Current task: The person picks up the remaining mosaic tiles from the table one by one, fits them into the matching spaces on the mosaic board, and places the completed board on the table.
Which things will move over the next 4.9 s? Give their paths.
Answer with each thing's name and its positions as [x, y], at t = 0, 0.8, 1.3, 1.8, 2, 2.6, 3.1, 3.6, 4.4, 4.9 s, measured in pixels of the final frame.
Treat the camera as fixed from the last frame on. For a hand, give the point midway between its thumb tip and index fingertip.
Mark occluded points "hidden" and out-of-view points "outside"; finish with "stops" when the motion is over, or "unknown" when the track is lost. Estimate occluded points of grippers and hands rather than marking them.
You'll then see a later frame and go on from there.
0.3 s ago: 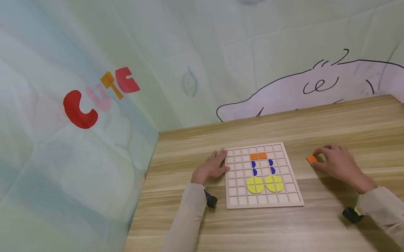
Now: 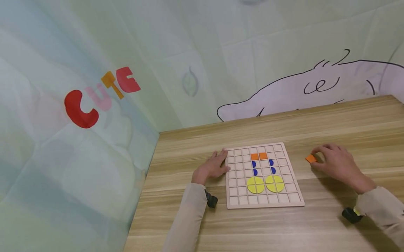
orange square mosaic tile: [311, 159] [310, 158] [298, 153] [280, 153] [276, 154] [272, 155] stops
right hand: [302, 159] [300, 158] [288, 153] [272, 154] [268, 154] [263, 154] [263, 154] [263, 154] [267, 152] [268, 152]

